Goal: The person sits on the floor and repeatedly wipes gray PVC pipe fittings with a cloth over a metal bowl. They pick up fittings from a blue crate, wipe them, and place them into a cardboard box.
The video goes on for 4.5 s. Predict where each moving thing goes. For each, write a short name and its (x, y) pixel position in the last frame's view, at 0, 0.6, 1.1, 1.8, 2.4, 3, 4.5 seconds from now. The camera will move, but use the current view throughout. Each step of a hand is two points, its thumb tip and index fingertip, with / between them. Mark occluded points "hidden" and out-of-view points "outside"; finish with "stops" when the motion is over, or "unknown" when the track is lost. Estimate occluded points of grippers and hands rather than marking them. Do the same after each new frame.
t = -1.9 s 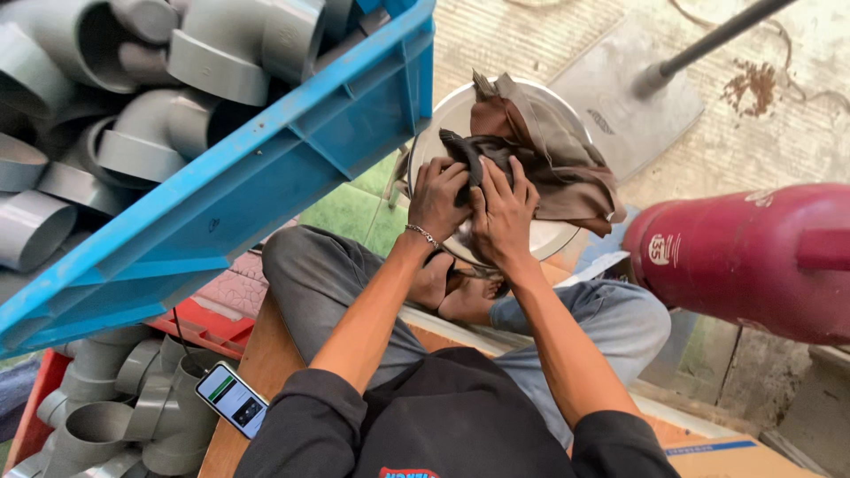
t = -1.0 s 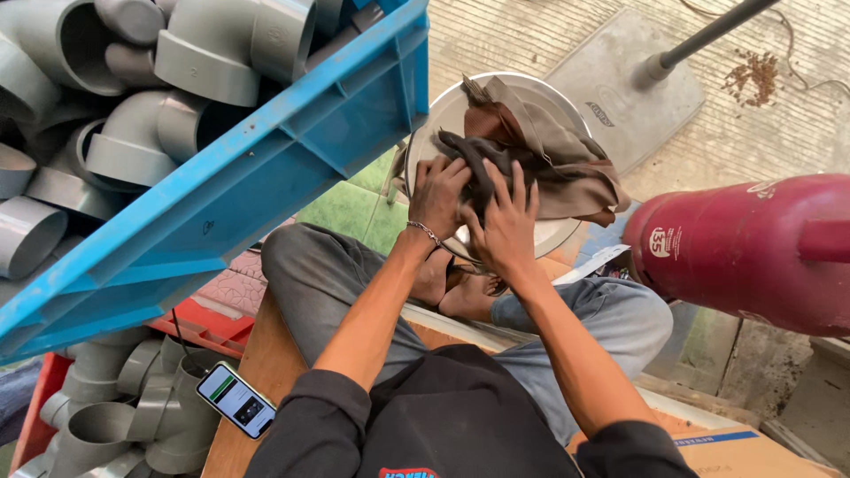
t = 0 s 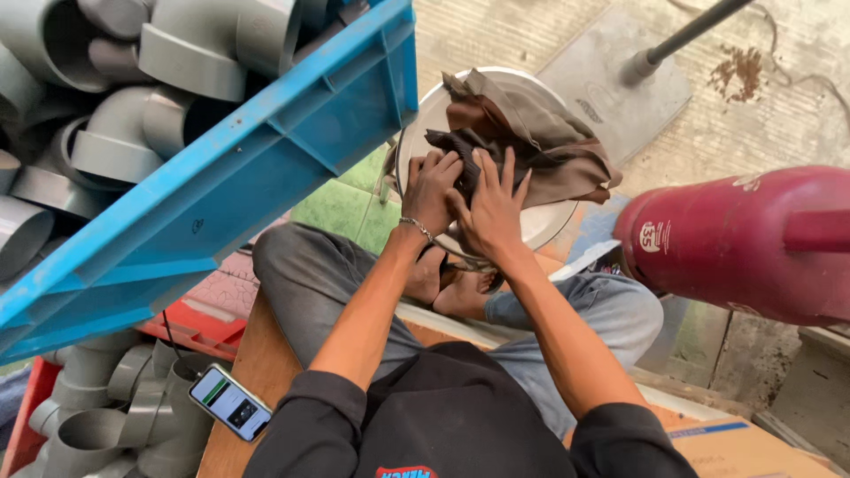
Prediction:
right hand: (446, 191)/(476, 151) (448, 201)/(478, 157) (443, 198)/(478, 157) (441, 223)/(471, 174) (445, 217)/(478, 168) (442, 209)/(476, 162) (466, 199)/(458, 181)

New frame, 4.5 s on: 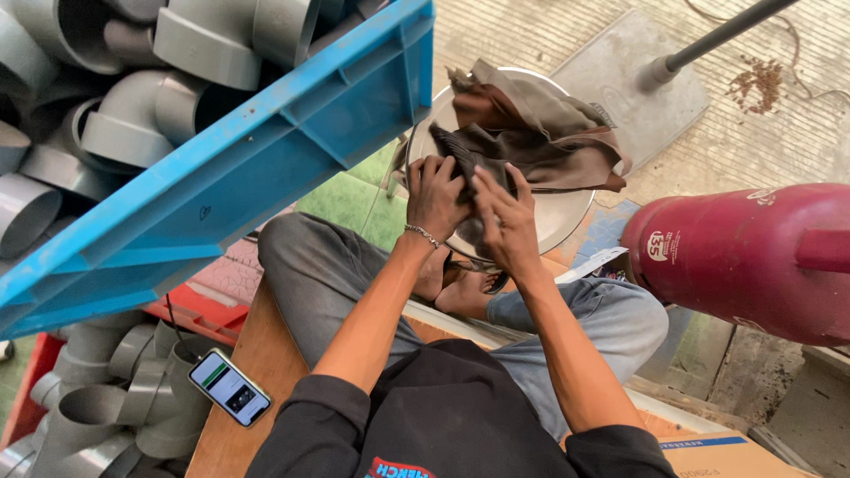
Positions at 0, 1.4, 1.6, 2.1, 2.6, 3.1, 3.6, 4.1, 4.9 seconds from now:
small gray PVC fitting: hidden hidden hidden hidden hidden (490, 180) (494, 176) (498, 171) (494, 160)
left hand: (477, 200)/(463, 189) (475, 202)/(464, 192) (483, 205)/(471, 183) (477, 204)/(459, 198) (444, 201)/(454, 176) (484, 196)/(484, 174) (483, 199)/(488, 171) (476, 165)/(463, 171) (502, 177)/(478, 171)
right hand: (478, 197)/(470, 178) (477, 219)/(476, 189) (479, 203)/(477, 175) (490, 211)/(478, 191) (468, 201)/(488, 159) (494, 189)/(493, 169) (493, 193)/(501, 194) (509, 154)/(508, 166) (501, 150)/(486, 170)

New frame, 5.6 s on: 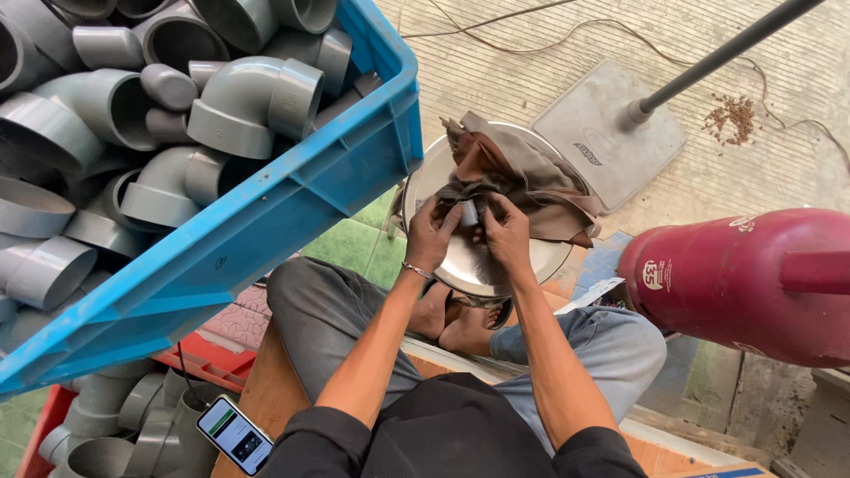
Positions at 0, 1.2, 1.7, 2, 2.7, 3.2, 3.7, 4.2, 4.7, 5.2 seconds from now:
brown cloth: (518, 179) (483, 186) stops
small gray PVC fitting: (462, 212) (406, 110) outside (235, 4) hidden hidden hidden hidden hidden hidden
small gray PVC fitting: hidden hidden hidden hidden hidden hidden hidden outside outside (557, 269)
left hand: (463, 204)/(459, 194) (403, 135)/(390, 104) (142, 6)/(134, 4) (183, 1)/(173, 12) (728, 378)/(731, 370) outside outside outside outside (556, 279)/(554, 258)
right hand: (478, 205)/(476, 206) (383, 174)/(379, 112) (157, 41)/outside (192, 43)/outside (733, 400)/(754, 389) outside outside outside outside (563, 280)/(569, 265)

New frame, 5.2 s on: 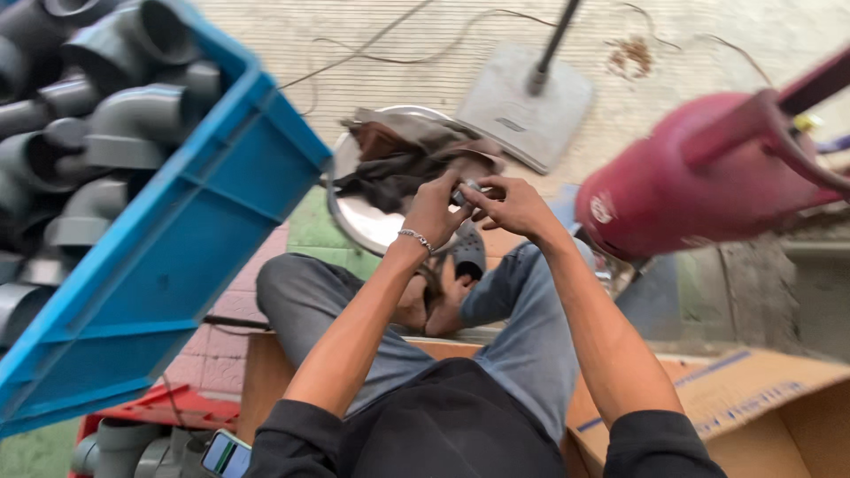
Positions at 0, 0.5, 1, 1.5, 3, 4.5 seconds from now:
brown cloth: (412, 157) (423, 156) (482, 169) (453, 200) (457, 208) (460, 206)
small gray PVC fitting: (465, 194) (396, 208) stops
left hand: (470, 205)/(463, 187) (406, 219)/(395, 200) (404, 218)/(386, 205) (403, 224)/(390, 209) stops
right hand: (461, 194)/(476, 189) (458, 169)/(467, 165) (463, 88)/(467, 93) (376, 184)/(376, 179) (385, 217)/(381, 210) (379, 200)/(379, 197)

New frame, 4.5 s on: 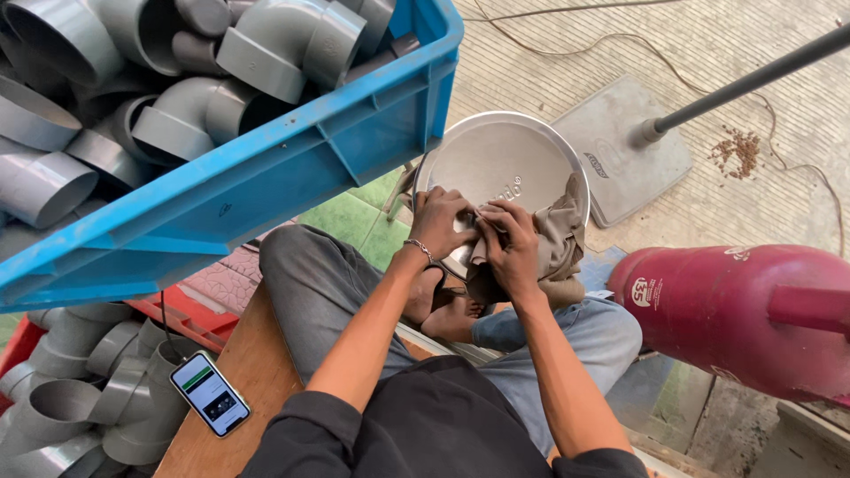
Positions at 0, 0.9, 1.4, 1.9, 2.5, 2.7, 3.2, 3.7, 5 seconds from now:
brown cloth: (545, 250) (540, 243) (543, 245) (532, 242) (540, 228) (531, 219) (524, 228) (523, 229) (535, 232)
left hand: (477, 234)/(474, 216) (483, 237)/(472, 220) (481, 239)/(475, 217) (472, 231)/(474, 211) (470, 223)/(469, 203) (472, 222)/(468, 210) (467, 217)/(468, 211) (464, 224)/(464, 215) (471, 219)/(475, 207)
right hand: (478, 218)/(480, 215) (483, 210)/(490, 196) (483, 198)/(492, 197) (516, 187)/(528, 188) (490, 217)/(499, 189) (481, 204)/(484, 197) (483, 218)/(493, 192) (485, 202)/(488, 188) (484, 220)/(492, 197)

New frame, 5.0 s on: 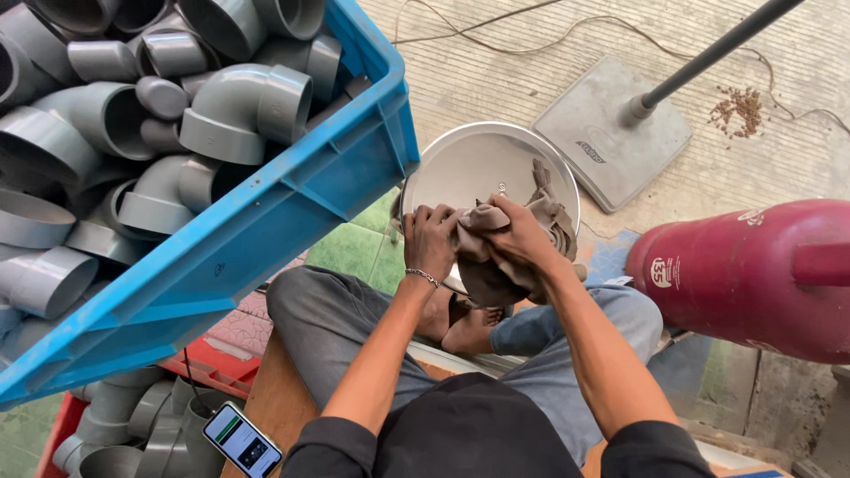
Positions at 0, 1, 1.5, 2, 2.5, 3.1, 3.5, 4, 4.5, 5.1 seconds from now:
small gray PVC fitting: hidden hidden hidden (438, 216) (392, 192) (46, 236) (209, 203) hidden hidden hidden
left hand: (461, 235)/(463, 223) (456, 237)/(459, 230) (456, 238)/(456, 230) (449, 227)/(443, 204) (406, 206)/(396, 174) (100, 246)/(52, 212) (238, 218)/(225, 198) (360, 198)/(342, 189) (754, 477)/(761, 466) outside
right hand: (473, 234)/(478, 210) (469, 221)/(481, 194) (462, 228)/(473, 199) (478, 194)/(493, 148) (396, 212)/(396, 174) (18, 262)/(18, 230) (199, 227)/(191, 211) (346, 219)/(333, 212) outside outside

